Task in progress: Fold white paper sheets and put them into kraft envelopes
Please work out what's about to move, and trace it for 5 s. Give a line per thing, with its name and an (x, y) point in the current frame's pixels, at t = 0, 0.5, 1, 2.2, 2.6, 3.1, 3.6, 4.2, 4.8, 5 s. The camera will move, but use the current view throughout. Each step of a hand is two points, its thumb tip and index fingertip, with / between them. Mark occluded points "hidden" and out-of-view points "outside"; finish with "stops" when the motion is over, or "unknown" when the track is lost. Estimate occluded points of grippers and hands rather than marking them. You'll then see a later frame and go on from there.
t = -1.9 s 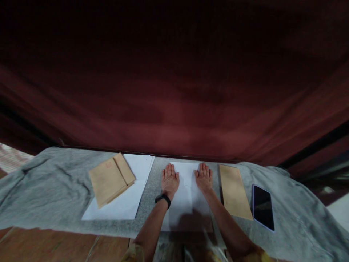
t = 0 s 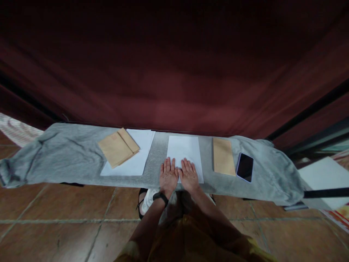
white paper sheet: (184, 157) (184, 157) (184, 157) (184, 157) (184, 157) (184, 157) (184, 157) (183, 158) (182, 160) (182, 167)
left hand: (175, 169)/(173, 159) (181, 167)/(176, 158) (184, 152)/(180, 145) (175, 151)/(172, 144) (175, 150)/(172, 143) (175, 152)/(172, 146) (176, 176)/(174, 165) (164, 183)/(173, 175) (166, 181)/(170, 180) (165, 189)/(168, 188)
right hand: (180, 170)/(181, 161) (191, 171)/(195, 161) (192, 171)/(194, 161) (192, 144)/(197, 139) (190, 153)/(194, 145) (193, 172)/(196, 162) (193, 173)/(196, 162) (197, 173)/(197, 165) (206, 176)/(201, 167) (202, 180)/(198, 172)

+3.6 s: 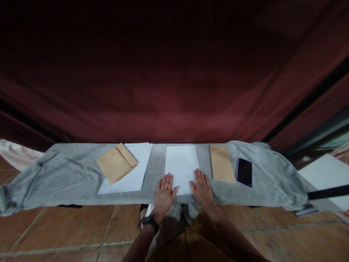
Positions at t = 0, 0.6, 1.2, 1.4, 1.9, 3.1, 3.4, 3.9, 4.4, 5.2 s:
white paper sheet: (182, 169) (182, 169) (180, 171) (180, 178) (182, 172) (182, 175) stops
left hand: (176, 188)/(173, 177) (163, 197)/(173, 186) (165, 195)/(169, 193) (163, 203)/(167, 201) (165, 183)/(163, 176) (179, 186)/(178, 175) (178, 183)/(171, 174) (185, 174)/(181, 165) (179, 176)/(179, 166) (184, 177)/(182, 167)
right hand: (192, 183)/(194, 171) (196, 183)/(196, 174) (206, 185)/(200, 176) (202, 190)/(197, 182) (199, 178)/(197, 177) (184, 186)/(184, 177) (195, 186)/(194, 176) (195, 186)/(195, 176) (182, 173)/(182, 165) (189, 172)/(191, 164)

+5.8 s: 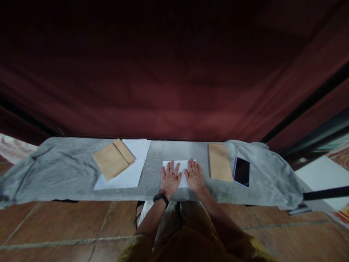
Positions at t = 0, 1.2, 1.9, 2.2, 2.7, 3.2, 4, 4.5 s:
left hand: (179, 174)/(178, 164) (185, 179)/(183, 169) (181, 182)/(181, 171) (183, 181)/(182, 170) (186, 182)/(183, 170) (194, 181)/(196, 173) (195, 181)/(196, 171) (182, 195)/(183, 183)
right hand: (186, 171)/(189, 162) (188, 172)/(192, 163) (181, 170)/(181, 163) (186, 170)/(190, 161) (193, 178)/(197, 168) (196, 193)/(193, 184) (197, 193)/(193, 183) (185, 181)/(182, 173)

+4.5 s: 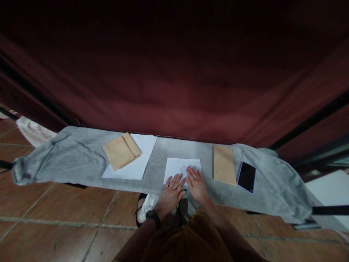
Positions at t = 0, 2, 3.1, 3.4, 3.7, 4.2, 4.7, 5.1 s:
left hand: (183, 192)/(185, 181) (172, 174)/(168, 163) (180, 186)/(180, 175) (175, 186)/(179, 178) (168, 188)/(179, 181) (176, 180)/(178, 170) (186, 172)/(185, 163) (177, 170)/(174, 161)
right hand: (188, 179)/(186, 171) (200, 174)/(199, 171) (182, 170)/(182, 163) (186, 165)/(185, 159) (187, 164)/(185, 160) (179, 175)/(178, 168) (189, 178)/(187, 168) (189, 176)/(188, 167)

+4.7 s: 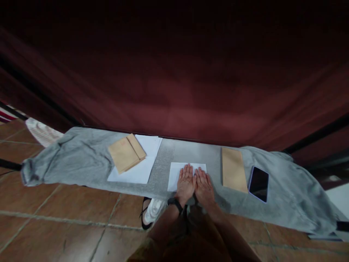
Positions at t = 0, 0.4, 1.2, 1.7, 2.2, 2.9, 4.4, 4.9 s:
left hand: (192, 177)/(191, 167) (184, 174)/(180, 164) (184, 174)/(181, 164) (184, 174)/(181, 164) (182, 176)/(178, 166) (181, 194)/(177, 180) (185, 174)/(185, 165) (188, 174)/(186, 164)
right hand: (196, 183)/(194, 172) (195, 181)/(195, 171) (195, 174)/(198, 165) (200, 183)/(202, 172) (197, 192)/(200, 180) (199, 193)/(201, 180) (191, 171)/(192, 163) (201, 176)/(206, 167)

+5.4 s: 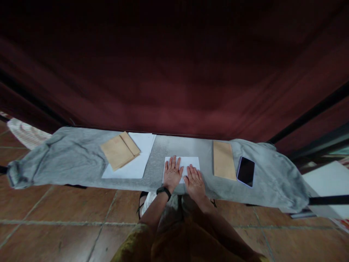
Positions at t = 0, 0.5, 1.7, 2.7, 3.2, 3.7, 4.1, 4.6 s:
left hand: (182, 168)/(179, 159) (173, 171)/(169, 161) (183, 186)/(183, 175) (180, 188)/(178, 176) (193, 181)/(190, 170) (192, 168)/(189, 158) (182, 173)/(182, 162) (180, 173)/(181, 164)
right hand: (187, 178)/(188, 168) (193, 179)/(195, 169) (184, 166)/(186, 158) (190, 190)/(191, 178) (193, 191)/(193, 179) (192, 191)/(194, 178) (191, 182)/(190, 174) (183, 167)/(184, 159)

